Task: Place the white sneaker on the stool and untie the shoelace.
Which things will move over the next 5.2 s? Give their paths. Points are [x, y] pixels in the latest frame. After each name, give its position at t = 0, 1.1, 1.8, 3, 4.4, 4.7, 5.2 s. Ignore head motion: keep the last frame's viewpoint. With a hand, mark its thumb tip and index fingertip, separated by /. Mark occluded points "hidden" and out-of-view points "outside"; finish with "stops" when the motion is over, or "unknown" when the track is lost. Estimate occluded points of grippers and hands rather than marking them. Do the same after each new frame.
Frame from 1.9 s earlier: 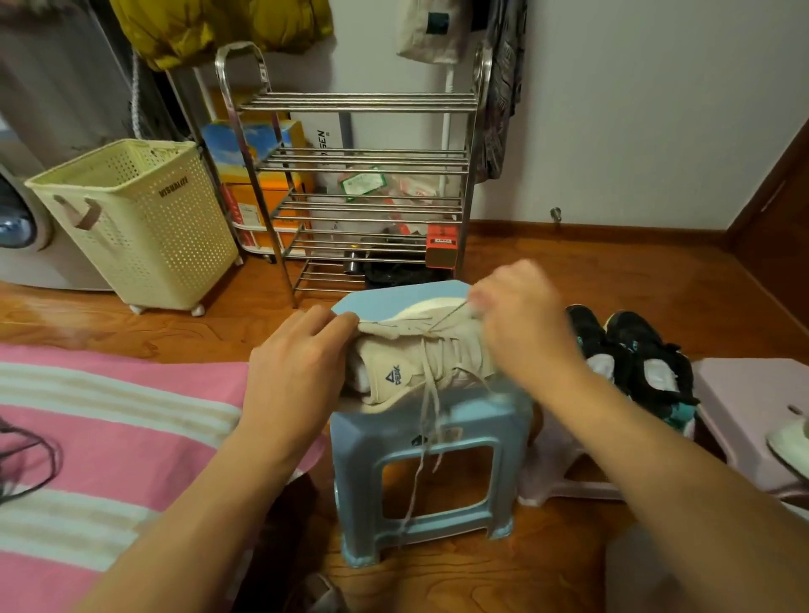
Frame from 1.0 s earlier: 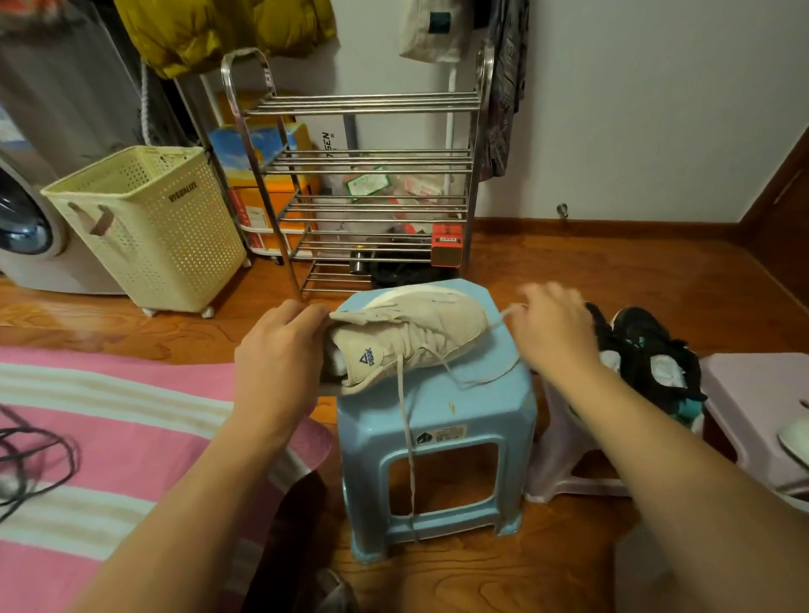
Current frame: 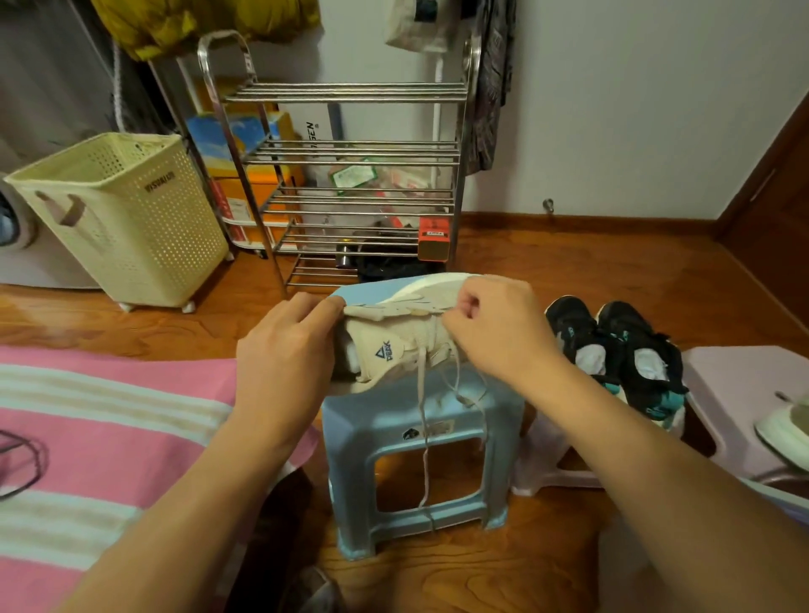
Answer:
white sneaker: [407, 334] [399, 339] [316, 293] [399, 321] [405, 346] [416, 339] [420, 345]
white shoelace: [432, 361] [432, 361] [352, 318] [434, 371] [447, 355] [442, 346] [450, 351]
left hand: [325, 325]/[337, 306] [323, 324]/[320, 333] [198, 295]/[204, 296] [310, 300]/[319, 288] [328, 336]/[341, 328] [333, 328]/[331, 332] [346, 318]/[339, 328]
right hand: [457, 312]/[466, 327] [449, 305]/[454, 319] [450, 354]/[456, 372] [432, 309]/[437, 315] [442, 338]/[432, 331] [582, 286]/[579, 282] [564, 252]/[555, 257]

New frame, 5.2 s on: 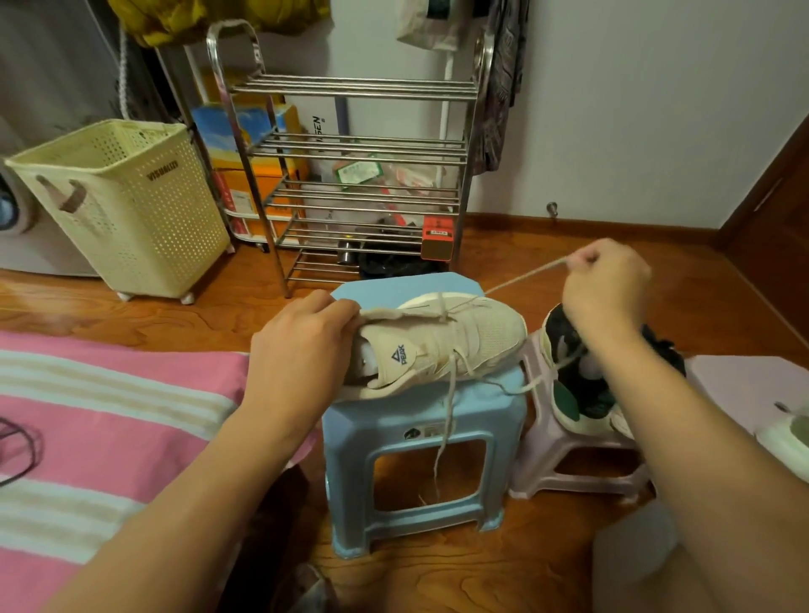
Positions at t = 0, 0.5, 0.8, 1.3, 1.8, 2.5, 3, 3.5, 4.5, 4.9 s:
white sneaker: [427, 344] [418, 340] [418, 342] [401, 305] [363, 303] [309, 270] [424, 310] [363, 312] [401, 330] [420, 332]
white shoelace: [455, 351] [455, 362] [455, 372] [430, 338] [427, 341] [420, 337] [439, 381] [439, 325] [466, 356] [450, 362]
left hand: [353, 314]/[345, 324] [350, 311]/[343, 319] [354, 321]/[352, 327] [292, 283]/[292, 283] [263, 291]/[265, 289] [211, 273]/[215, 270] [311, 298]/[328, 282] [258, 297]/[264, 291] [317, 302]/[316, 301] [341, 302]/[339, 299]
right hand: [575, 255]/[566, 260] [476, 306]/[478, 303] [457, 331]/[464, 358] [489, 344]/[482, 359] [558, 351]/[561, 343] [495, 417]/[509, 428] [452, 302]/[477, 308] [615, 349]/[617, 351] [486, 317]/[473, 307] [462, 318]/[481, 324]

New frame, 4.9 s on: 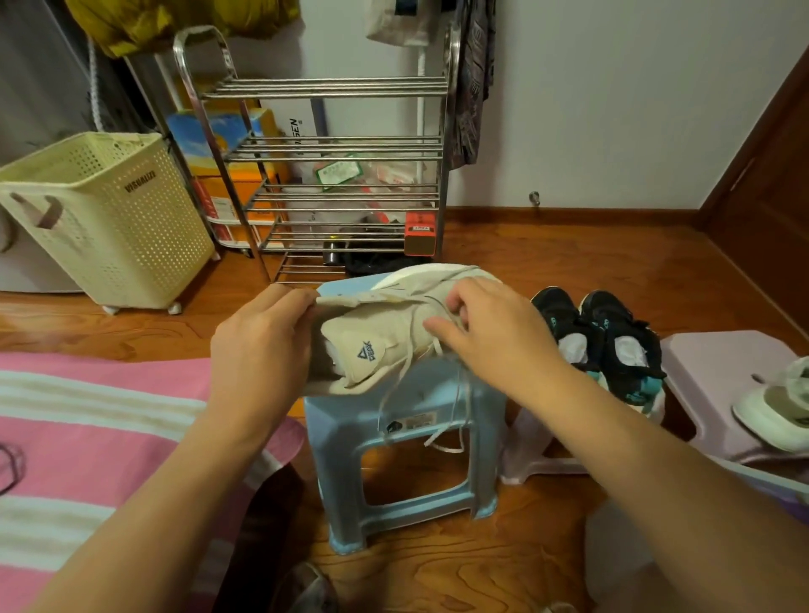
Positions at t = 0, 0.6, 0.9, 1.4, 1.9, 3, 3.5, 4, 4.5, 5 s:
white sneaker: [392, 326] [335, 309] [374, 325] [364, 303] [310, 293] [388, 335] [378, 323] [391, 318] [354, 308] [310, 299]
white shoelace: [423, 354] [424, 345] [438, 380] [429, 390] [422, 382] [447, 390] [463, 405] [452, 399] [485, 347] [544, 426]
left hand: [312, 301]/[311, 298] [231, 302]/[237, 296] [289, 302]/[294, 299] [262, 292]/[267, 283] [203, 297]/[206, 291] [293, 307]/[293, 304] [284, 306]/[289, 298] [306, 304]/[308, 297] [263, 296]/[266, 293] [231, 303]/[237, 309]
right hand: [433, 310]/[452, 315] [546, 359]/[555, 361] [422, 312]/[433, 314] [437, 309]/[449, 315] [553, 305]/[554, 326] [527, 292]/[537, 283] [433, 338]/[441, 347] [433, 318]/[439, 331] [489, 331]/[489, 320] [558, 331]/[547, 354]

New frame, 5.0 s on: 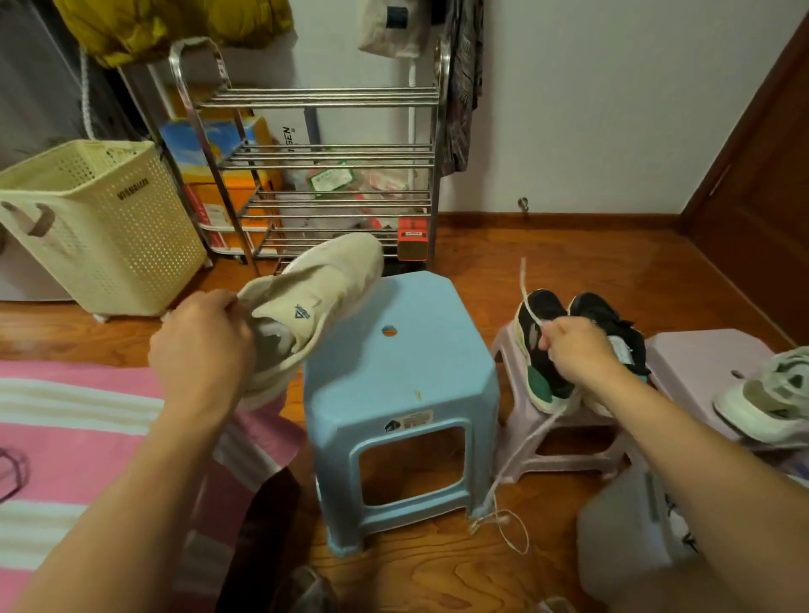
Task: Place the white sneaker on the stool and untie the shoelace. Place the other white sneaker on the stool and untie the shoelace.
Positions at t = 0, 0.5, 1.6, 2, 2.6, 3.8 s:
white sneaker: [310, 303] [396, 310] [383, 330] [383, 330] [383, 330] [764, 289]
white sneaker: [766, 397] [766, 397] [766, 397] [766, 397] [766, 397] outside
white shoelace: [537, 423] [517, 367] [784, 312] outside [713, 543] [713, 543]
left hand: [235, 308]/[241, 313] [404, 280]/[382, 247] [705, 320]/[704, 311] [739, 532]/[748, 524] [495, 429]/[508, 400] [743, 327]/[727, 321]
right hand: [549, 331]/[539, 353] [547, 267]/[531, 263] outside outside [741, 486]/[730, 482] outside

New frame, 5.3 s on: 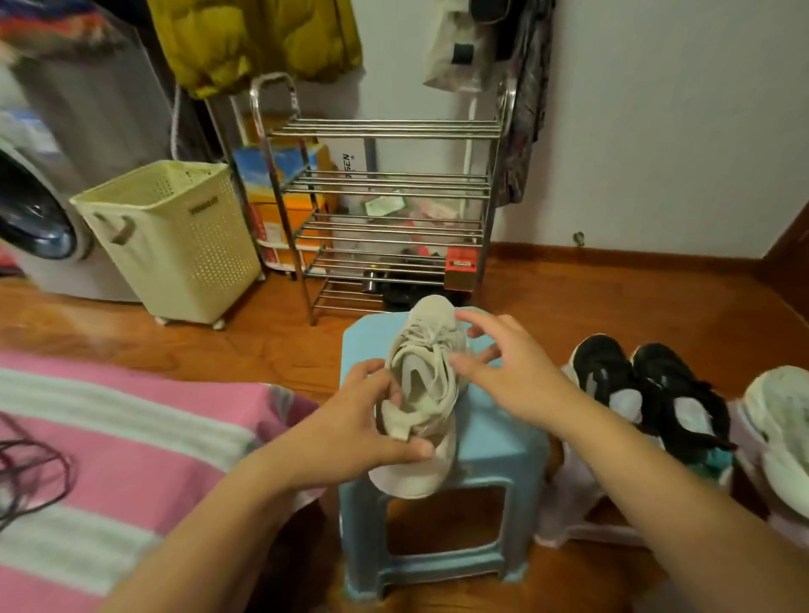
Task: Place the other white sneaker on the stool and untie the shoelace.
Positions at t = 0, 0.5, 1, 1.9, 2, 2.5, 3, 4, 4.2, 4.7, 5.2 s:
white sneaker: [422, 386] [441, 376] [465, 373] [482, 385] [476, 374] [454, 355] [473, 367] [473, 371] [491, 370] [466, 412] [453, 401]
white shoelace: [432, 336] [439, 332] [468, 349] [493, 362] [486, 381] [476, 418] [462, 438] [468, 452] [469, 376] [491, 396] [462, 448]
left hand: [432, 454]/[409, 407] [431, 437]/[396, 426] [391, 425]/[396, 414] [409, 426]/[396, 421] [411, 412]/[393, 407] [387, 411]/[382, 407] [405, 389]/[410, 374] [397, 388]/[398, 396] [402, 385]/[398, 399] [400, 384]/[412, 384] [389, 381]/[390, 390]
right hand: [451, 353]/[453, 309] [441, 310]/[449, 331] [531, 327]/[533, 303] [501, 322]/[492, 302] [466, 352]/[472, 351] [544, 578]/[482, 509] [458, 406]/[468, 395] [439, 389]/[444, 391] [433, 388]/[453, 392] [544, 291]/[521, 297] [424, 400]/[440, 407]

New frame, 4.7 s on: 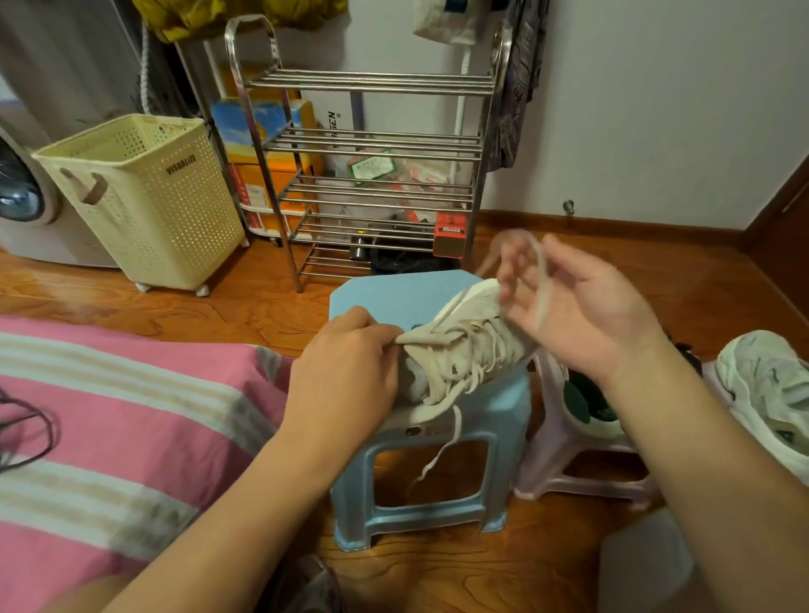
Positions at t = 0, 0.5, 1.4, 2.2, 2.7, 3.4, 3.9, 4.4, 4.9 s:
white sneaker: [453, 354] [440, 346] [387, 306] [447, 317] [460, 309] [448, 330] [477, 354] [469, 342] [469, 344]
white shoelace: [478, 348] [448, 396] [396, 353] [436, 348] [431, 375] [433, 391] [448, 410] [439, 416] [450, 395]
left hand: [387, 339]/[399, 340] [376, 337]/[377, 346] [310, 310]/[313, 315] [355, 322]/[364, 314] [328, 310]/[352, 295] [354, 326]/[362, 313] [389, 343]/[396, 326] [386, 342]/[392, 329] [386, 335]/[395, 323]
right hand: [534, 244]/[510, 250] [412, 354]/[427, 361] [415, 424]/[424, 412] [395, 393]/[415, 396] [489, 359]/[463, 359] [484, 362]/[440, 314] [437, 426]/[438, 416] [439, 376]/[441, 397] [468, 365]/[471, 371]

